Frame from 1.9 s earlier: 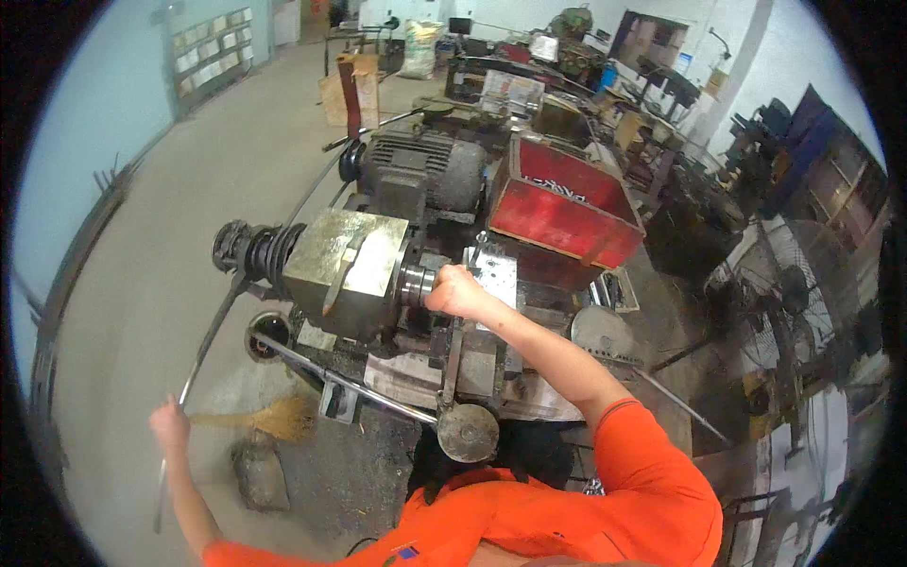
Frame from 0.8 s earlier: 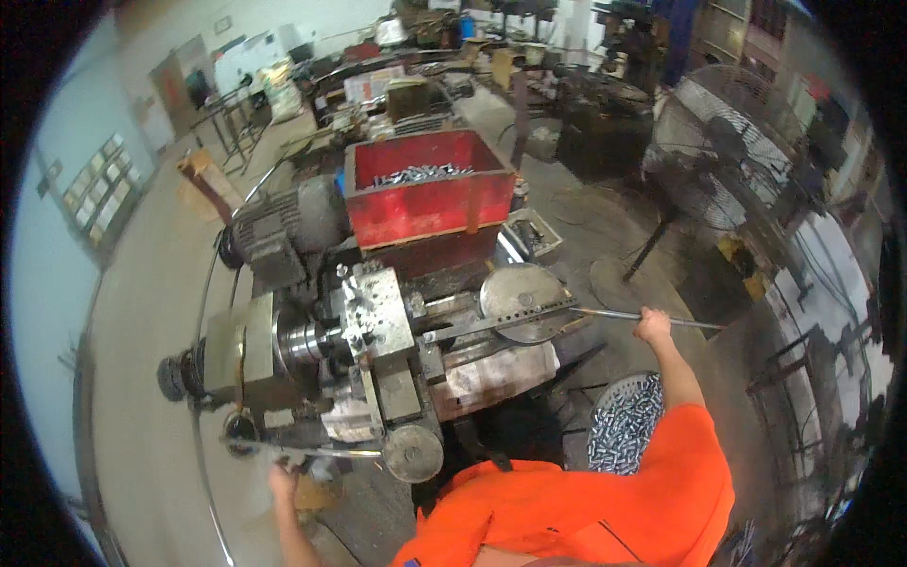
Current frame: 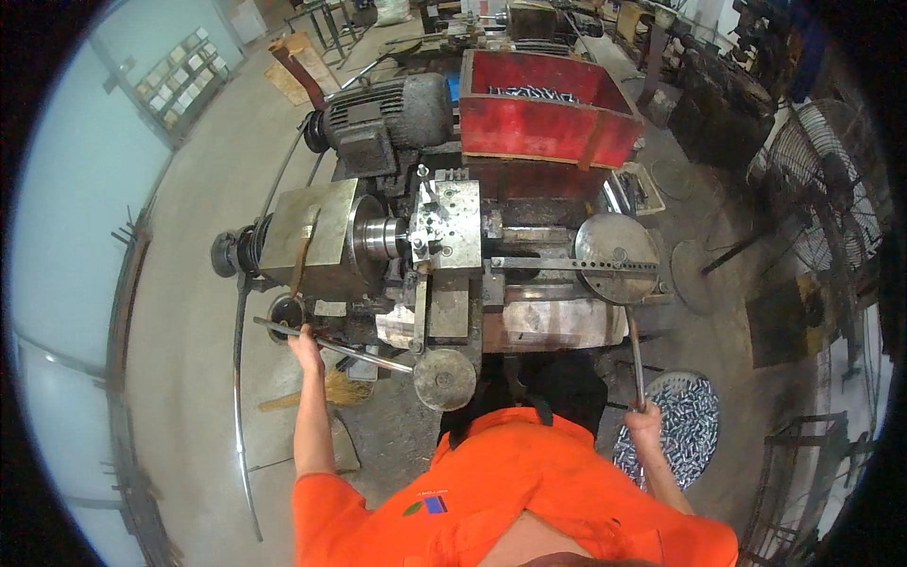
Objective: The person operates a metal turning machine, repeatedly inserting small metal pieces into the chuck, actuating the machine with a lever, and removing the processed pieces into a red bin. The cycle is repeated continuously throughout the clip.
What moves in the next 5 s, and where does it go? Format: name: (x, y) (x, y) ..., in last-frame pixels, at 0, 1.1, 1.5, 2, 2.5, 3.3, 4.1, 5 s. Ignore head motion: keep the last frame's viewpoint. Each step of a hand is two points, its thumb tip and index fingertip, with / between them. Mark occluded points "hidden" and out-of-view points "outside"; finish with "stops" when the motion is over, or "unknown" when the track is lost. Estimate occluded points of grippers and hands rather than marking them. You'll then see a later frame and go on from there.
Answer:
long curved steel clamping lever: (238, 404) (238, 404) (238, 404) (238, 404) (213, 378) (249, 382) (256, 363) (256, 363)
straight steel feed lever with disc: (639, 390) (724, 327) stops
small cylindrical metal piece: (402, 237) (402, 237) (402, 237) (402, 237) (395, 238) (428, 202) hidden hidden
small cylindrical metal piece: hidden hidden hidden hidden hidden hidden (637, 402) (654, 380)
left hand: (306, 324)/(303, 322) (360, 358)/(346, 365) (363, 370)/(349, 365) (287, 361)/(281, 352) (244, 390)/(238, 396) (282, 398)/(271, 403) (366, 321)/(362, 324) (378, 318)/(378, 316)
right hand: (629, 416)/(631, 407) (655, 373)/(672, 347) (636, 354)/(638, 334) (440, 251)/(429, 228) (404, 252)/(407, 246) (435, 216)/(439, 204) (633, 411)/(641, 400) (646, 388)/(650, 386)

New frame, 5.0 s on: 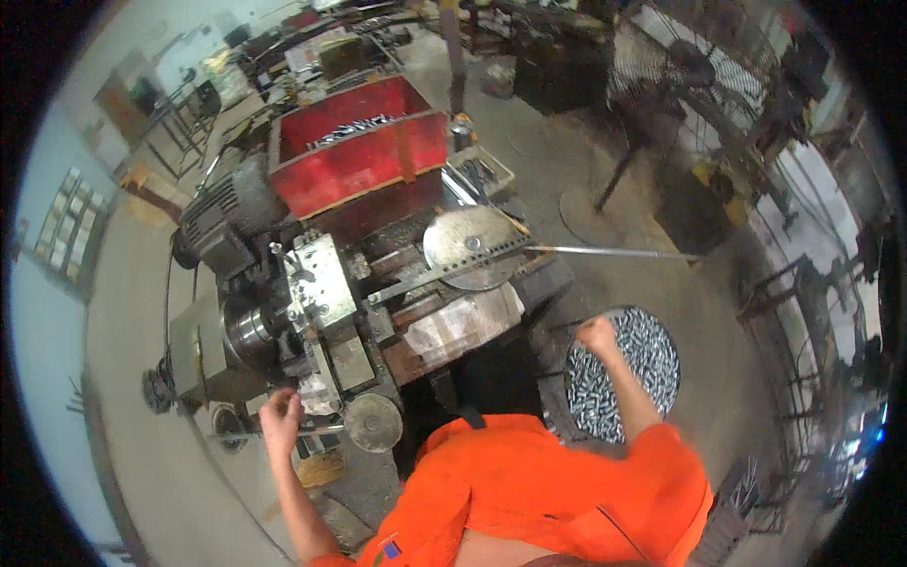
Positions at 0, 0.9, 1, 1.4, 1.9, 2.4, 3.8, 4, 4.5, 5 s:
long curved steel clamping lever: (215, 478) (215, 478) (215, 478) (215, 478) (237, 498) (200, 496) (226, 524) stops
short steel lever on round hub: (269, 432) (269, 432) (269, 432) (269, 432) (269, 432) (269, 432) (277, 440) (278, 435) (277, 443) (288, 430)
straight steel feed lever with disc: (618, 252) (618, 252) (618, 252) (618, 252) (618, 252) (618, 252) (585, 329) (566, 347) (592, 324) (608, 256)
small cylindrical metal piece: (582, 327) (369, 381) (363, 382) (277, 314) (278, 315) (284, 314) (277, 319) stops
left hand: (298, 395)/(297, 393) (374, 379)/(376, 391) (366, 380)/(369, 389) (219, 472)/(213, 462) (275, 511)/(264, 515) (216, 528)/(213, 527) (248, 429)/(254, 429) (250, 426)/(251, 425) (251, 433)/(256, 435) (265, 442)/(269, 443)
right hand: (576, 339)/(579, 335) (400, 400)/(381, 391) (398, 395)/(378, 389) (299, 325)/(297, 315) (297, 324)/(292, 321) (300, 325)/(295, 320) (603, 357)/(606, 350) (579, 380)/(576, 377) (604, 343)/(609, 332) (583, 285)/(594, 249)

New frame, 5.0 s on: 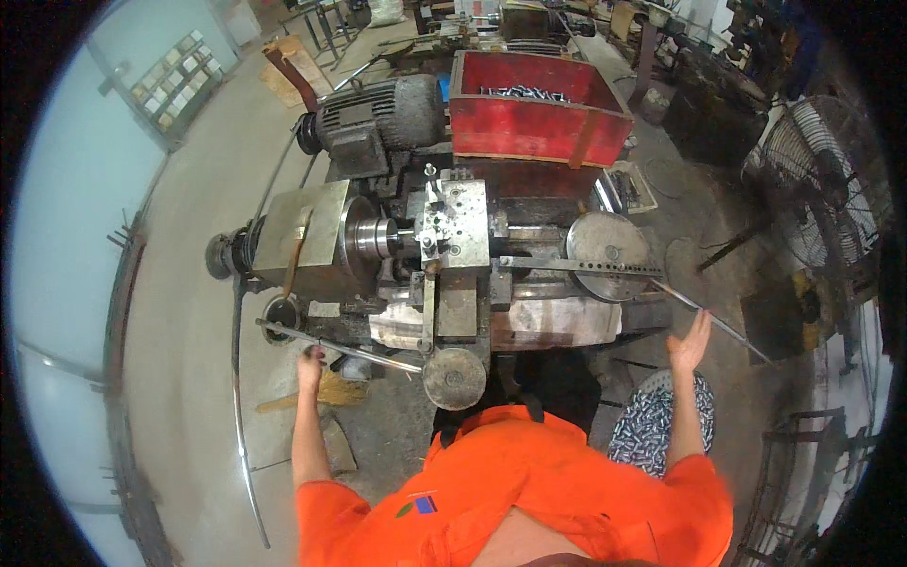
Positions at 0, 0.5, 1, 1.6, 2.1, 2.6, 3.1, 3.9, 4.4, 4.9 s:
long curved steel clamping lever: (237, 404) (237, 404) (237, 404) (226, 378) (252, 386) (265, 380) (268, 406) stops
small cylindrical metal piece: (404, 235) (404, 235) (404, 235) (404, 233) (400, 232) (448, 171) hidden hidden hidden hidden
small cylindrical metal piece: hidden hidden hidden hidden hidden hidden hidden (652, 381) (655, 360) (495, 316)
left hand: (315, 343)/(317, 346) (368, 363)/(354, 365) (316, 368)/(307, 361) (229, 392)/(226, 398) (267, 405)/(260, 409) (285, 400)/(275, 405) (368, 328)/(362, 315) (369, 319)/(364, 318) (394, 319)/(391, 314) (485, 330)/(481, 338)
right hand: (676, 337)/(701, 310) (629, 351)/(631, 333) (469, 252)/(457, 228) (409, 243)/(415, 234) (409, 247)/(413, 240) (455, 195)/(459, 180) (537, 329)/(532, 306) (652, 388)/(657, 388) (646, 372)/(644, 363) (501, 365)/(483, 346)

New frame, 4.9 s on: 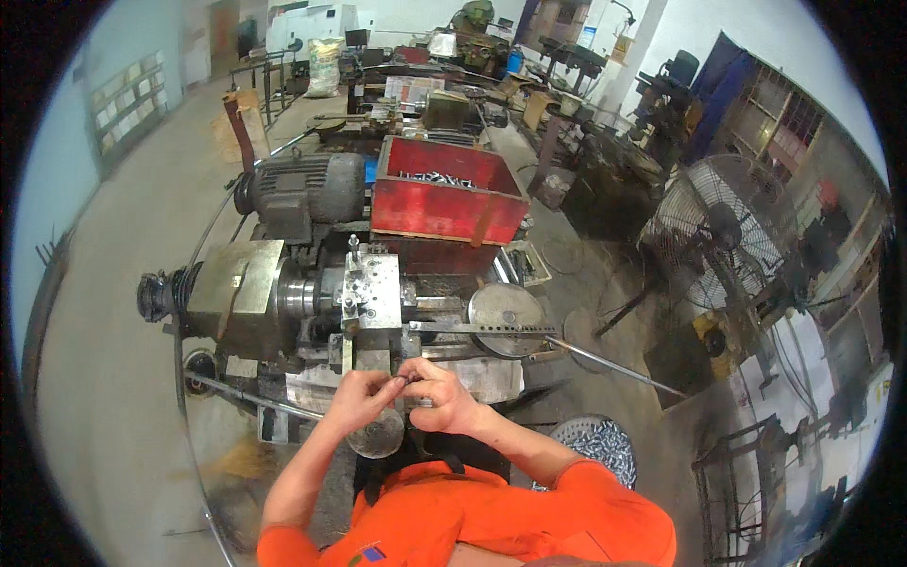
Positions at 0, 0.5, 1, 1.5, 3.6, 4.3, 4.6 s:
long curved steel clamping lever: (186, 425) (186, 425) (186, 425) (192, 454) (160, 448) stops
straight steel feed lever with disc: (616, 366) (616, 366) (616, 366) (616, 366) (551, 432) (607, 378) (614, 366)
small cylindrical metal piece: (404, 380) (360, 371) (331, 295) (324, 294) stops
left hand: (401, 381)/(397, 391) (361, 377)/(358, 387) (196, 401)/(193, 385) (213, 491)/(202, 492) (215, 380)/(210, 377) (219, 376)/(223, 382) (214, 391)/(223, 398)
right hand: (418, 412)/(400, 394) (390, 396)/(371, 385) (345, 322)/(344, 312) (335, 313)/(333, 307) (545, 461)/(549, 457) (608, 394)/(617, 370) (575, 386)/(595, 358)

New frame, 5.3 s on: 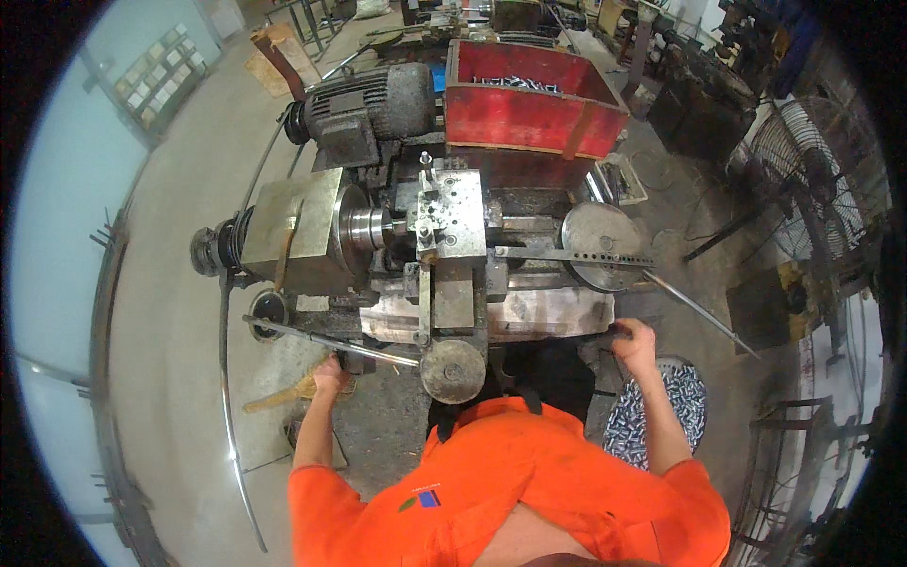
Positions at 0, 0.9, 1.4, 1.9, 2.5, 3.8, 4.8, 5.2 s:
long curved steel clamping lever: (225, 404) (227, 386) (247, 376) (256, 387) (256, 387) (256, 387) (260, 413) (250, 395)
small cylindrical metal piece: (398, 227) (376, 228) (463, 143) hidden hidden hidden hidden hidden
small cylindrical metal piece: hidden hidden hidden hidden (662, 371) (485, 327) (397, 220) (405, 225)
left hand: (346, 367)/(337, 362) (228, 407)/(238, 424) (272, 407)/(258, 414) (373, 328)/(366, 316) (377, 321)/(370, 317) (485, 324)/(481, 339) (267, 427)/(256, 427) (259, 434)/(252, 434)
right hand: (617, 340)/(617, 322) (392, 251)/(392, 237) (469, 161)/(468, 146) (546, 323)/(538, 293) (648, 371)/(654, 371) (502, 365)/(485, 344) (411, 242)/(414, 232) (412, 239)/(413, 235)

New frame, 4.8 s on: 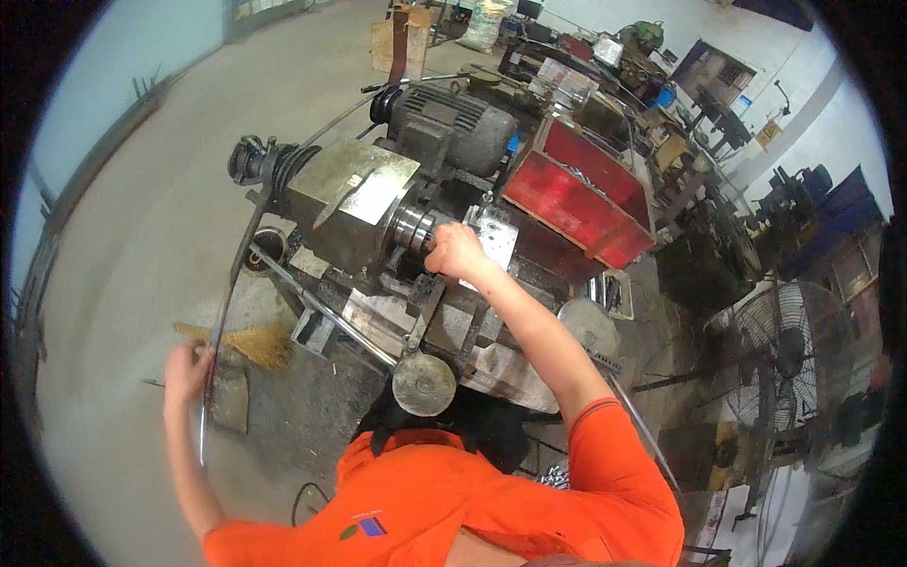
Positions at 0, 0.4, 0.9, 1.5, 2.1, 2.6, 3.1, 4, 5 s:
long curved steel clamping lever: (218, 333) (211, 312) (171, 276) (182, 307) (182, 307) (182, 307) (182, 307) (182, 307) (190, 296)
straight steel feed lever with disc: (645, 430) (645, 430) (645, 430) (645, 430) (599, 462) (570, 466) (622, 449) (647, 428) (647, 428)
sliding steel tool block: (492, 238) (492, 238) (492, 238) (492, 238) (478, 250) (486, 252) (476, 250) (488, 250) (488, 250)
left hand: (212, 351)/(200, 345) (194, 355)/(188, 350) (172, 290)/(166, 280) (291, 326)/(288, 317) (278, 262)/(279, 271) (278, 264)/(279, 268) (278, 266)/(280, 273) (316, 329)/(299, 330) (178, 303)/(174, 317)
right hand: (437, 259)/(442, 253) (440, 257)/(440, 254) (444, 261)/(438, 248) (602, 396)/(610, 377) (589, 481)/(594, 480) (547, 486)/(546, 484) (613, 466)/(622, 461) (556, 441)/(562, 429) (420, 258)/(424, 247)

